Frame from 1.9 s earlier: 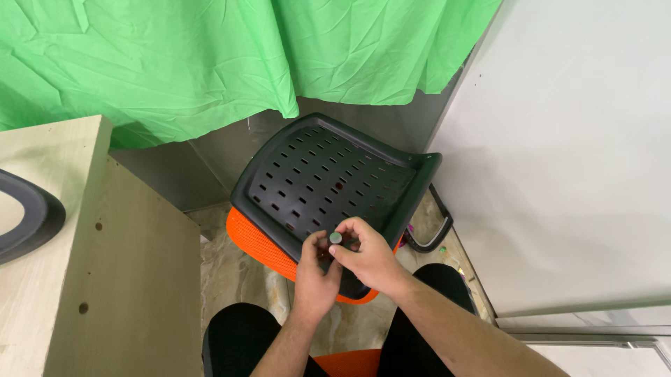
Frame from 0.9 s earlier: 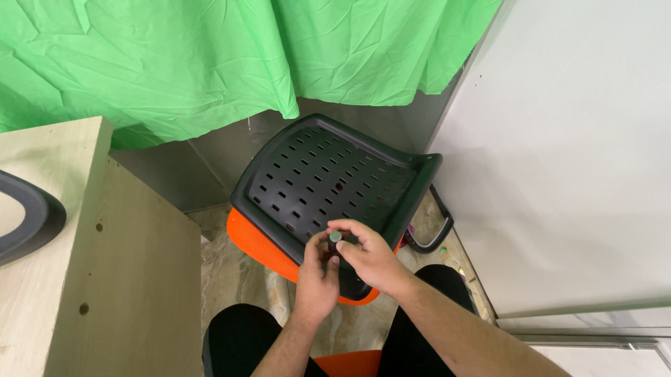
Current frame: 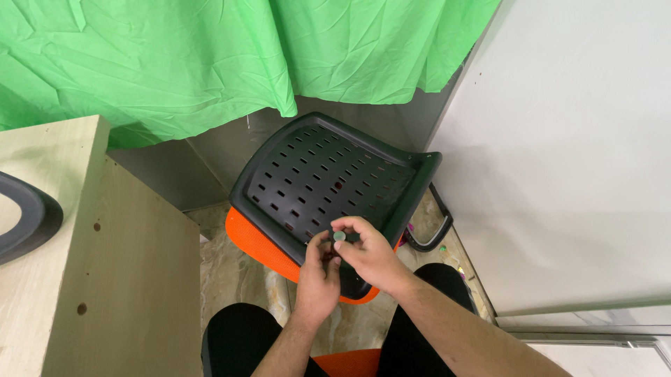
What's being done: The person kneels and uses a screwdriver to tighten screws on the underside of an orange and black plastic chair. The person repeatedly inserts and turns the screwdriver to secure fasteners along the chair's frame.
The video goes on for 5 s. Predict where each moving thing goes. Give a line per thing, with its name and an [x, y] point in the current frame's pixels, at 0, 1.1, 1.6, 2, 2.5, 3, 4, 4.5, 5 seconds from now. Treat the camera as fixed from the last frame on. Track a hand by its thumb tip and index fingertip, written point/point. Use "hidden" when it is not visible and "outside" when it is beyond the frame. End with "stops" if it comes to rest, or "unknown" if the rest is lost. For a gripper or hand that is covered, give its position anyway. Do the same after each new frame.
left hand: [337, 259]/[327, 232] [344, 258]/[327, 232] [337, 257]/[330, 233] [336, 278]/[335, 267] [334, 277]/[335, 272] [340, 275]/[336, 265] [340, 260]/[337, 244] [341, 261]/[336, 240] [336, 268]/[340, 245]
right hand: [340, 244]/[334, 227] [335, 248]/[333, 236] [341, 250]/[325, 237] [345, 257]/[328, 232] [349, 253]/[330, 227] [341, 249]/[327, 227] [337, 246]/[327, 233] [337, 249]/[327, 237] [340, 258]/[333, 236]

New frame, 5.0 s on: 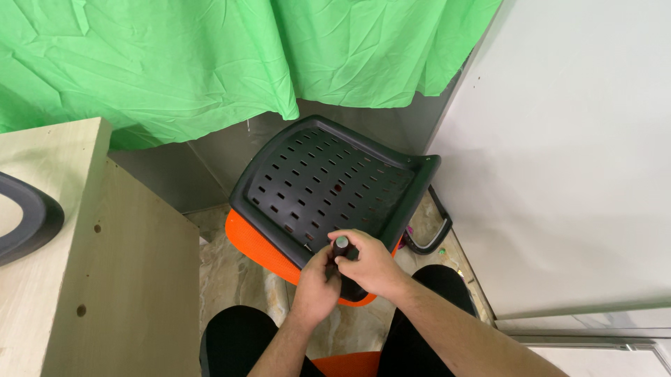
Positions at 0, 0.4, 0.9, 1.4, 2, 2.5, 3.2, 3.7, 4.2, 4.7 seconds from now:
dark-handled screwdriver with silver cap: [339, 249] [366, 242] [367, 245] stops
small metal screw: hidden hidden hidden hidden hidden hidden hidden hidden [326, 243] [343, 272]
left hand: [335, 270]/[340, 247] [332, 276]/[327, 245] [327, 273]/[336, 261] [324, 272]/[333, 261] [324, 269]/[329, 254] [339, 266]/[341, 260] [338, 262]/[325, 242] [317, 261]/[317, 246] [323, 243]/[327, 240] [346, 275]/[344, 267]
right hand: [340, 261]/[332, 238] [357, 249]/[357, 233] [360, 254]/[358, 239] [362, 256]/[359, 240] [362, 255]/[359, 240] stops

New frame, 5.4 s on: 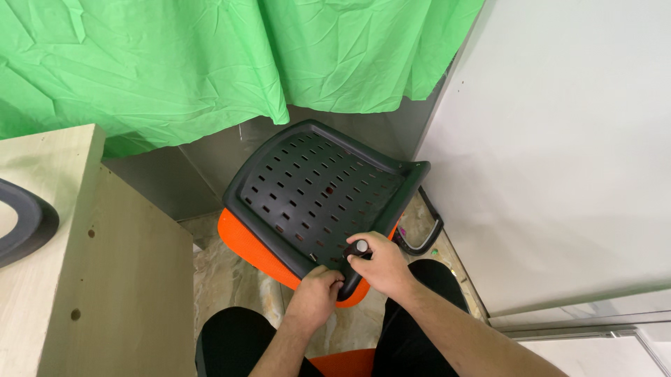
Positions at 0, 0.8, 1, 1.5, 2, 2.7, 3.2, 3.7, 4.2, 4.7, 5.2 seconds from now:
dark-handled screwdriver with silver cap: [358, 249] [358, 250] [358, 249] [353, 253] [350, 238] [343, 242] [344, 238] [345, 240] [336, 241] [334, 242] [331, 247]
left hand: [339, 287]/[342, 281] [338, 286]/[340, 275] [337, 285]/[336, 277] [334, 282]/[333, 273] [335, 278]/[328, 278] stops
right hand: [350, 258]/[351, 241] [350, 257]/[351, 240] [350, 257]/[351, 242] [345, 261]/[346, 245] [342, 252]/[346, 218] [340, 250]/[336, 220] [342, 246]/[340, 217] [342, 248]/[337, 220] [342, 244]/[325, 215] [333, 251]/[321, 223] [327, 257]/[316, 231]

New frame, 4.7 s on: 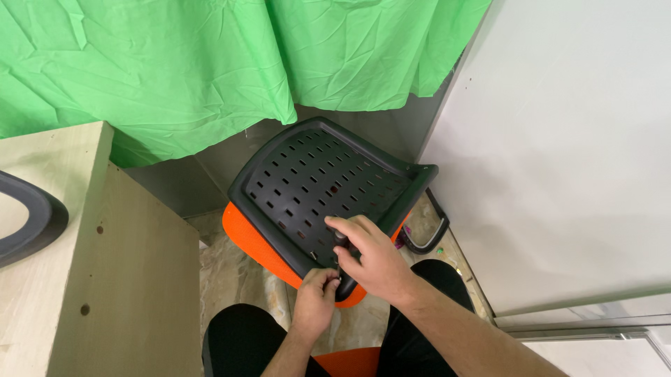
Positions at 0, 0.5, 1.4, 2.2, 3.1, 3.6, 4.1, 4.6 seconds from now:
dark-handled screwdriver with silver cap: [342, 242] [339, 247] [335, 249] [335, 246] [332, 249] stops
left hand: [337, 281]/[336, 274] [338, 284]/[339, 277] [336, 286]/[335, 279] [342, 266]/[333, 244] [339, 265]/[330, 242] [341, 267]/[332, 246] stops
right hand: [340, 251]/[329, 222] [335, 256]/[324, 231] [341, 246]/[323, 228] [336, 251]/[326, 226] [333, 253]/[331, 237] [331, 253]/[326, 240] stops

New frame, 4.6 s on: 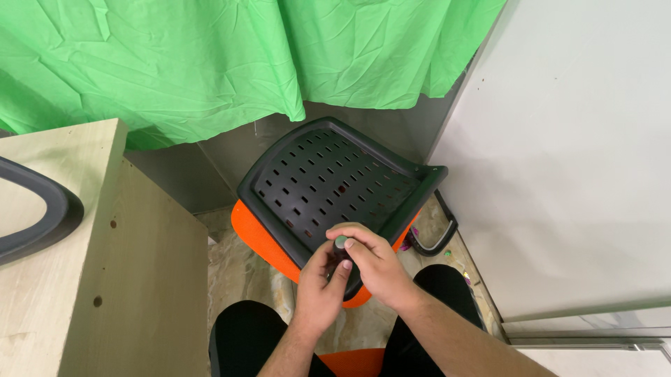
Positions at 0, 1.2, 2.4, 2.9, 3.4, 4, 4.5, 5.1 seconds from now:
right hand: [347, 243]/[332, 237] [340, 245]/[338, 231] stops

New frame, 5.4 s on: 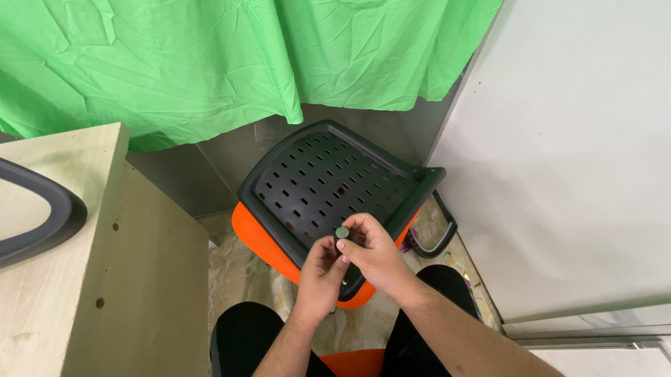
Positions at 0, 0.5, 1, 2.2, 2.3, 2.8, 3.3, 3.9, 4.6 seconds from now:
dark-handled screwdriver with silver cap: [341, 239] [338, 241] [340, 239] [343, 241] [342, 241] [371, 225] [386, 236] [352, 248] [334, 249]
left hand: [345, 255]/[344, 241] [347, 260]/[345, 238] [344, 254]/[348, 241] [349, 262]/[346, 248] [350, 260]/[346, 244] [372, 282]/[351, 246] [371, 274]/[369, 248] [335, 283]/[342, 260] [310, 280]/[310, 251]
right hand: [341, 241]/[339, 227] [344, 238]/[334, 228] [340, 247]/[338, 231] [345, 252]/[339, 234] [344, 251]/[340, 234] [367, 232]/[367, 213] [380, 242]/[381, 223] [348, 255]/[350, 238] [337, 258]/[333, 241]

